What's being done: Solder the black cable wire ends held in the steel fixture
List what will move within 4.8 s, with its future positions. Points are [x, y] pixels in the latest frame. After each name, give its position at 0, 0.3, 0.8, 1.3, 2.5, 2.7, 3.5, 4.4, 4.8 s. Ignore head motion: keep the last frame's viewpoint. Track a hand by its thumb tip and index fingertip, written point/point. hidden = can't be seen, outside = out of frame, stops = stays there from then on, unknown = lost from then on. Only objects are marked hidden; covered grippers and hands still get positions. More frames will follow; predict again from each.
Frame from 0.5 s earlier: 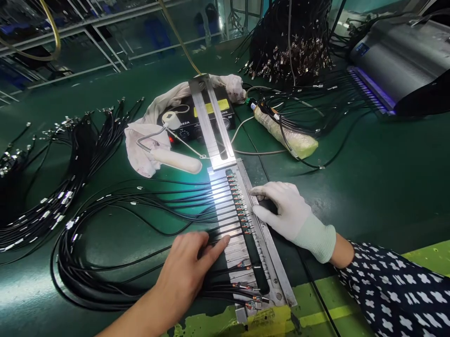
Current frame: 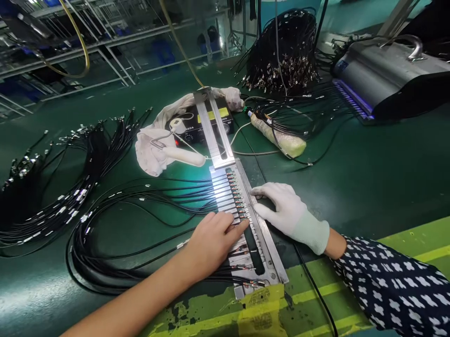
left hand: [235, 230]/[247, 220] [223, 255]/[231, 248] [215, 247]/[229, 241] [214, 240]/[233, 228] [213, 252]/[222, 254] [214, 248]/[222, 250] [219, 249]/[235, 239] [240, 245]/[250, 234] unknown

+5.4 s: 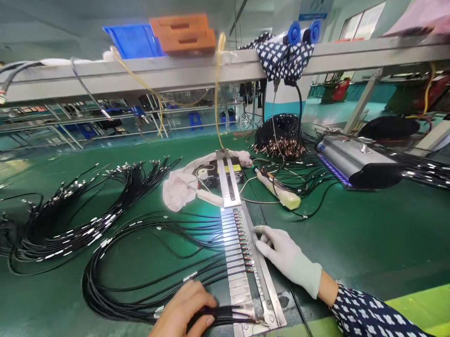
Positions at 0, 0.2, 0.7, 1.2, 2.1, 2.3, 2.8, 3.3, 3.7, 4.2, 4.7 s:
black cable with stripped end: hidden hidden hidden hidden hidden hidden hidden hidden hidden [161, 313] [168, 299]
left hand: [212, 313]/[215, 315] [218, 298]/[223, 304] [224, 286]/[232, 285] [219, 288]/[237, 279] [219, 301]/[231, 289] [217, 300]/[230, 296] [217, 291]/[240, 288] [225, 289]/[241, 289] [224, 301]/[239, 290] [218, 318]/[225, 321] [217, 296]/[229, 291]
right hand: [257, 241]/[253, 234] [259, 241]/[254, 235] [258, 241]/[254, 236] [259, 241]/[255, 238] [263, 254]/[257, 247] [264, 256]/[259, 251] [262, 252]/[259, 250] [263, 251]/[259, 249] [255, 254]/[250, 243] [261, 253]/[255, 243] [259, 250]/[253, 244]

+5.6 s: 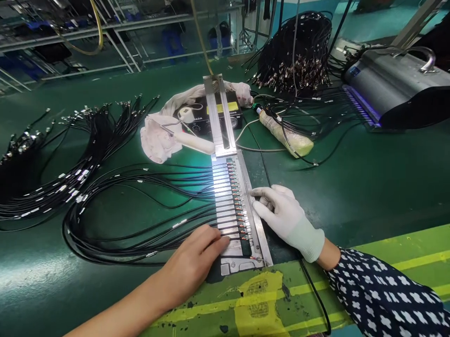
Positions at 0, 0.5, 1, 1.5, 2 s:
black cable with stripped end: [162, 250] [163, 249] [174, 247] hidden hidden
left hand: [218, 249]/[230, 242] [211, 253]/[230, 244] [230, 245]/[245, 235] [234, 258]/[243, 254] [227, 250]/[238, 245]

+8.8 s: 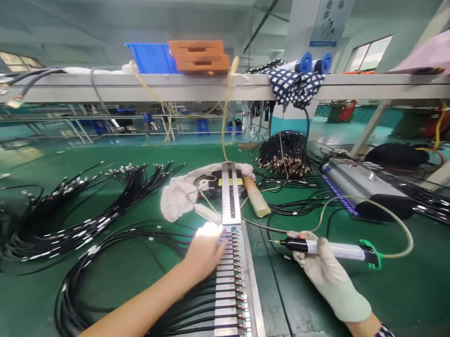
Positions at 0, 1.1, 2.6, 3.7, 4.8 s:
glue syringe with green cap: [329, 249] [286, 249] [282, 249] [277, 251] hidden
left hand: [228, 242]/[229, 237] [219, 234]/[217, 240] [219, 235]/[219, 238] [219, 239]/[219, 237] unknown
right hand: [320, 239]/[302, 237] [254, 244]/[253, 239] [251, 246]/[249, 241] [249, 249]/[248, 245] unknown

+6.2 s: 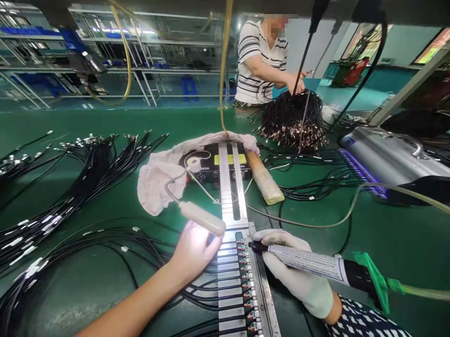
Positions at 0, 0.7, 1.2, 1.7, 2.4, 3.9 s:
glue syringe with green cap: [313, 264] [315, 263] [317, 265] [316, 264] [315, 263] [304, 222]
right hand: [266, 253]/[263, 248] [266, 250]/[263, 244] [267, 252]/[264, 247] [267, 252]/[264, 247] [266, 250]/[263, 245] [291, 217]/[281, 214]

